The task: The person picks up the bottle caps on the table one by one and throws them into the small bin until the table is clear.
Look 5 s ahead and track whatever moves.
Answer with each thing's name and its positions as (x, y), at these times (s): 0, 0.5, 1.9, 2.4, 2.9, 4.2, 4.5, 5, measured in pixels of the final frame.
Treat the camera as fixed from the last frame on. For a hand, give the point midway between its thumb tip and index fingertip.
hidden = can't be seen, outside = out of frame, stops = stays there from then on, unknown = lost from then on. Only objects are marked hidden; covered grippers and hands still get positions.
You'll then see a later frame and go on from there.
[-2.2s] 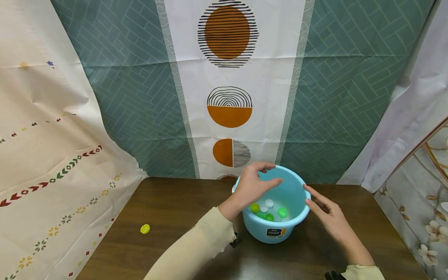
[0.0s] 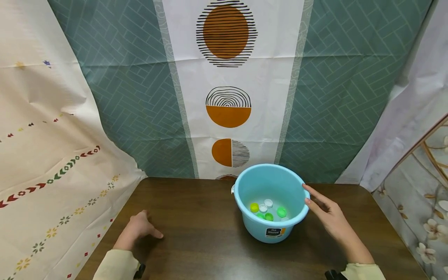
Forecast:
yellow bottle cap: hidden hidden (169, 205) (179, 192) (195, 180) (241, 166) (253, 168) (270, 172)
left hand: (152, 225) (147, 232) (167, 207) (179, 192) (196, 181) (242, 167) (254, 169) (271, 174)

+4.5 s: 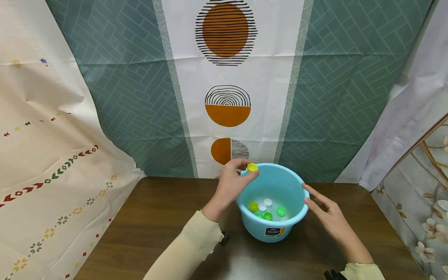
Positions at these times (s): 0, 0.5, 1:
yellow bottle cap: (253, 167) (269, 172) (274, 174)
left hand: (254, 169) (270, 173) (275, 175)

